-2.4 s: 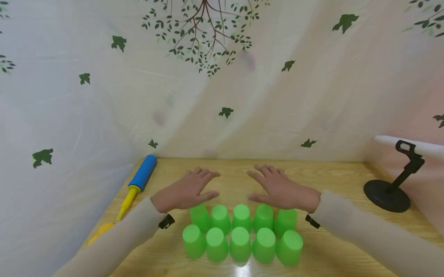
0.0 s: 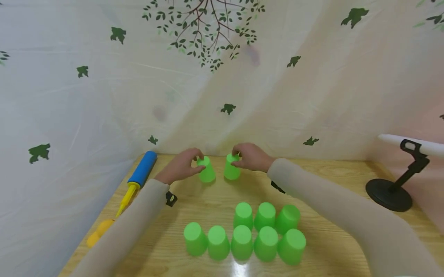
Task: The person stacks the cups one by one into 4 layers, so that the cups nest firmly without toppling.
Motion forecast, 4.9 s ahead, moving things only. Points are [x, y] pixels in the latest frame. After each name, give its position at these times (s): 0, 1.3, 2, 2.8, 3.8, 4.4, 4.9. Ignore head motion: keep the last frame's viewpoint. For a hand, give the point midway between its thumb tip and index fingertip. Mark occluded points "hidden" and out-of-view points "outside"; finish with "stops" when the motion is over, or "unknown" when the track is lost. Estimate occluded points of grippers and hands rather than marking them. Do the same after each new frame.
green plastic cup: [232, 167] [222, 166] [222, 165] [225, 168] stops
left hand: [205, 165] [205, 160] [203, 160] [217, 169] [246, 211] [247, 215] [245, 216]
right hand: [233, 161] [221, 160] [225, 159] [249, 175] [272, 218] stops

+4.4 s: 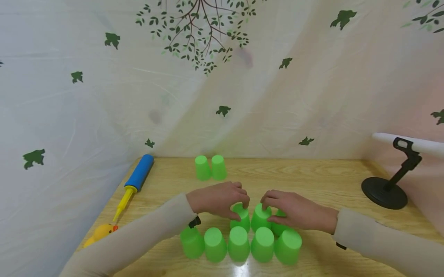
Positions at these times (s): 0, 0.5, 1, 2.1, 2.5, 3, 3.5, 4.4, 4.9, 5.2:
green plastic cup: [240, 216] [240, 217] [238, 212] [228, 173] [231, 171] [232, 171] stops
green plastic cup: [262, 216] [262, 217] [260, 215] [257, 175] [253, 171] [252, 171] [251, 171] stops
left hand: [242, 216] [240, 217] [238, 208] [229, 169] [232, 167] [235, 165] [236, 164] [233, 161] [218, 161] [208, 166]
right hand: [267, 217] [266, 217] [265, 213] [260, 172] [255, 167] [253, 167] [252, 166] [253, 161] [263, 157] [275, 162]

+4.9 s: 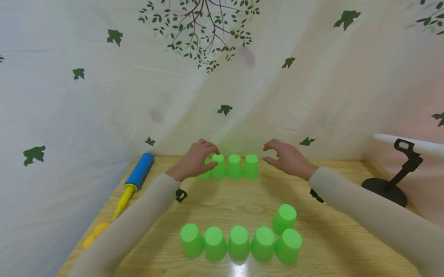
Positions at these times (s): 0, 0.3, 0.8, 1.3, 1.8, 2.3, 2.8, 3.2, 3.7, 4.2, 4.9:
green plastic cup: [284, 218] [284, 218] [284, 218] [284, 218] [285, 218] [285, 218] [285, 218] [284, 208] [277, 188] [262, 169] [243, 149]
green plastic cup: [192, 240] [192, 240] [192, 240] [192, 240] [193, 241] [193, 241] [193, 240] [190, 224] [190, 191] [199, 162] [207, 151]
left hand: [219, 160] [210, 165] [201, 198] [187, 234] [191, 238] [191, 238] [190, 237] [187, 219] [186, 188] [196, 158] [207, 145]
right hand: [264, 156] [276, 162] [282, 194] [290, 215] [291, 219] [292, 218] [291, 217] [290, 206] [283, 187] [268, 167] [245, 144]

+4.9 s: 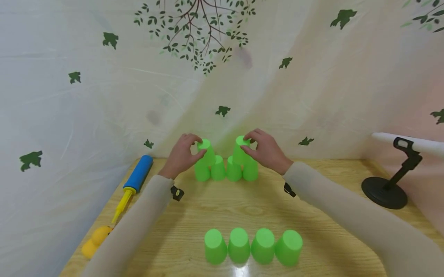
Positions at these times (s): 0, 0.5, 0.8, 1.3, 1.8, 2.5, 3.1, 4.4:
left hand: [205, 147] [205, 146] [205, 145] [205, 144] [204, 143] [196, 155] [207, 206] [213, 241]
right hand: [243, 145] [243, 144] [244, 144] [245, 144] [246, 143] [259, 160] [243, 207] [241, 244]

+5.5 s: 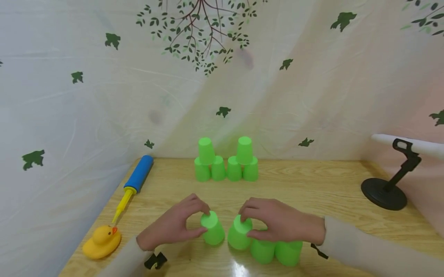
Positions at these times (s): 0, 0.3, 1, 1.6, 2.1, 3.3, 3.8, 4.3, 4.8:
green plastic cup: [212, 229] [215, 207] [220, 161] [222, 152] [225, 150] stops
green plastic cup: [240, 232] [242, 217] [244, 187] [251, 167] [251, 168] [245, 151] [236, 133] [235, 129] [235, 129]
left hand: [210, 222] [212, 203] [219, 156] [222, 148] [224, 146] [223, 143] [218, 141] [213, 145] [209, 143]
right hand: [246, 230] [249, 215] [252, 186] [260, 168] [258, 168] [251, 148] [238, 128] [235, 121] [235, 120]

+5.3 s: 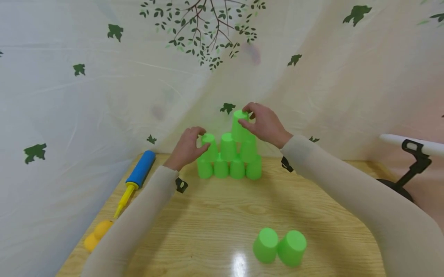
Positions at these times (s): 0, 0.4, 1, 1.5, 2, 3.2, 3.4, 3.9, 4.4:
green plastic cup: [266, 245] [266, 245] [266, 245] [266, 245] [266, 245] [268, 246] [267, 246] [265, 244] [249, 221]
left hand: [208, 138] [208, 139] [208, 155] [239, 205] [256, 231] [263, 241] [263, 238] [266, 242] [247, 218]
right hand: [242, 117] [243, 117] [265, 138] [291, 206] [300, 240] [301, 247] [299, 247] [296, 246] [292, 240]

